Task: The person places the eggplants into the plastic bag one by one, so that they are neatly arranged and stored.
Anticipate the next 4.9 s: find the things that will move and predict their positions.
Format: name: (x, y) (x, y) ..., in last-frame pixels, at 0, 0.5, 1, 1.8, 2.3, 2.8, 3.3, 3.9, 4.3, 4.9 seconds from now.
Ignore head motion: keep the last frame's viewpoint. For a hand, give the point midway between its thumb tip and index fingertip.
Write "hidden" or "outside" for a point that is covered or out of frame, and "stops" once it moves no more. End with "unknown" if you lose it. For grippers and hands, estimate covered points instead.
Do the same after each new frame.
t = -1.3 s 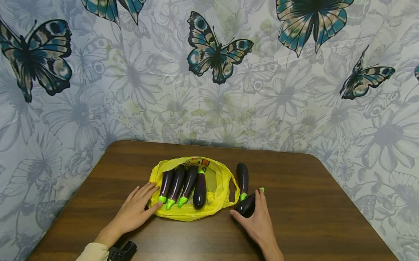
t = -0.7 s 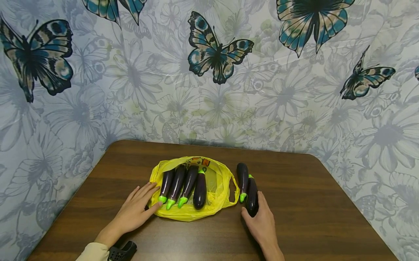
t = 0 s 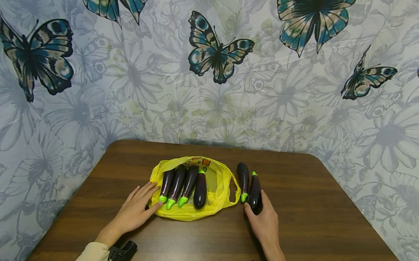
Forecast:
dark purple eggplant with green stem: (255, 194) (250, 190) (241, 188) (224, 188) (217, 190) (212, 190) stops
right hand: (255, 199) (250, 196) (241, 195) (224, 194) (216, 196) (211, 196) (211, 196) (211, 196) (215, 193) (230, 189)

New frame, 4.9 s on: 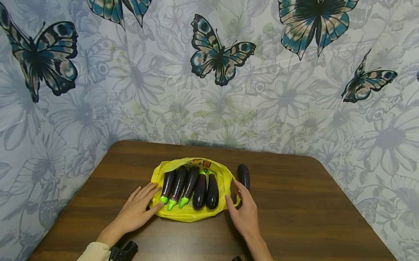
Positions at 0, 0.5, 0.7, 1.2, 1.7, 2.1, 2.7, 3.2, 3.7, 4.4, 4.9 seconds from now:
dark purple eggplant with green stem: (245, 180) (245, 180) (245, 180) (244, 182) (244, 182) (244, 182) (246, 179) (246, 179) (240, 181) (233, 182) (228, 187)
right hand: (231, 191) (244, 189) (247, 189) (249, 189) (247, 190) (248, 191) (252, 189) (252, 190) (247, 194) (240, 197) (234, 199)

